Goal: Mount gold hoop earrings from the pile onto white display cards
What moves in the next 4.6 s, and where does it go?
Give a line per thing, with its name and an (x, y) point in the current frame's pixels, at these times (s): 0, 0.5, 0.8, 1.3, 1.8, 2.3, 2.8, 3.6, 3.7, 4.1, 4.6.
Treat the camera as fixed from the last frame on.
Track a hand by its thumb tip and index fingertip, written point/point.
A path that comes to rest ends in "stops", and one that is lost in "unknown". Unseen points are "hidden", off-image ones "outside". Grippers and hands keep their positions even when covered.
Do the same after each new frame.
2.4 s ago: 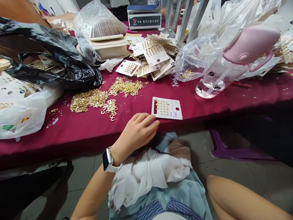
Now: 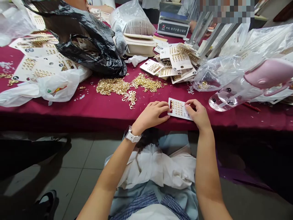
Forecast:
white earring display card: (180, 109) (182, 109) (180, 61) (133, 42) (146, 62) (146, 63) (154, 73) (155, 76) (156, 77) (158, 79) (160, 82)
small gold hoop earring: hidden hidden hidden hidden hidden (148, 99) (162, 83) (166, 84) (165, 85) (165, 88) (161, 92)
left hand: (169, 117)/(170, 114) (177, 119)/(180, 96) (175, 81)/(164, 55) (144, 58)/(145, 49) (147, 78)/(158, 61) (146, 78)/(156, 64) (155, 91)/(165, 64) (159, 93)/(169, 74) (159, 94)/(169, 73) (158, 93)/(168, 74) (156, 91)/(167, 84)
right hand: (185, 106)/(185, 106) (194, 103)/(197, 98) (193, 101)/(193, 98) (131, 108)/(127, 105) (134, 105)/(134, 106) (148, 98)/(149, 99) (172, 81)/(172, 84) (166, 83)/(166, 86) (165, 83)/(165, 87) (165, 85)/(164, 90) (164, 88)/(161, 94)

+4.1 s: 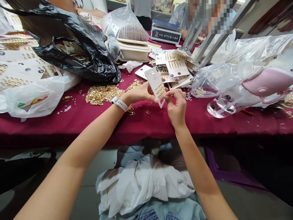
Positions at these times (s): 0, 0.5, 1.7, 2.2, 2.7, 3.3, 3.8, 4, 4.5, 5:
white earring display card: (156, 86) (158, 89) (154, 81) (143, 69) (150, 79) (152, 82) (155, 85) (154, 84) (155, 82) (155, 80)
small gold hoop earring: (165, 97) (161, 101) hidden hidden hidden hidden hidden hidden hidden hidden
small gold hoop earring: (148, 112) (148, 112) (148, 112) (147, 114) (160, 98) (171, 86) (171, 95) (168, 96) (164, 97) hidden
left hand: (159, 103)/(167, 82) (157, 102)/(167, 92) (158, 101)/(166, 73) (151, 88)/(152, 57) (155, 99)/(163, 69) (159, 100)/(164, 71) (161, 103)/(166, 73) (161, 103)/(165, 73) (165, 104)/(167, 73) (165, 97)/(165, 74)
right hand: (166, 94)/(164, 98) (164, 97)/(161, 104) (166, 95)/(165, 91) (145, 114)/(146, 113) (164, 97)/(166, 92) (177, 94)/(175, 94) (171, 93)/(170, 94) (168, 94)/(168, 96) (166, 97)/(164, 99) (163, 99)/(162, 91)

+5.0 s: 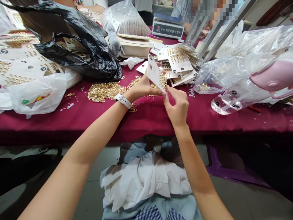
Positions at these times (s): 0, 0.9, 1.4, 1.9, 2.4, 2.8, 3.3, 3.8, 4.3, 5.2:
white earring display card: (157, 75) (191, 106) (184, 108) (179, 104) (178, 108) (177, 108) (176, 107) (175, 108) (176, 107) (175, 109)
left hand: (168, 93)/(167, 69) (174, 116)/(175, 114) (173, 116)/(173, 115) (169, 113)/(170, 115) (169, 114)/(168, 116) (170, 115)/(169, 116) (169, 115)/(169, 115) (171, 113)/(168, 115) (171, 114)/(169, 114) (168, 112)/(166, 113)
right hand: (166, 95)/(165, 86) (178, 121)/(174, 121) (175, 119)/(170, 117) (173, 120)/(168, 117) (194, 115)/(188, 114) (170, 88)/(165, 88) (168, 89)/(164, 89) (166, 89)/(164, 90) (169, 89)/(167, 90) (173, 109)/(172, 112)

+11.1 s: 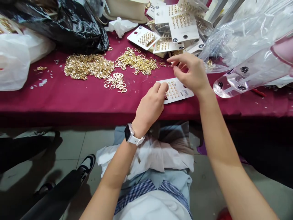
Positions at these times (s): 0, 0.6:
left hand: (162, 95)/(166, 92) (168, 98)/(166, 98)
right hand: (173, 66)/(163, 65) (162, 63)/(165, 66)

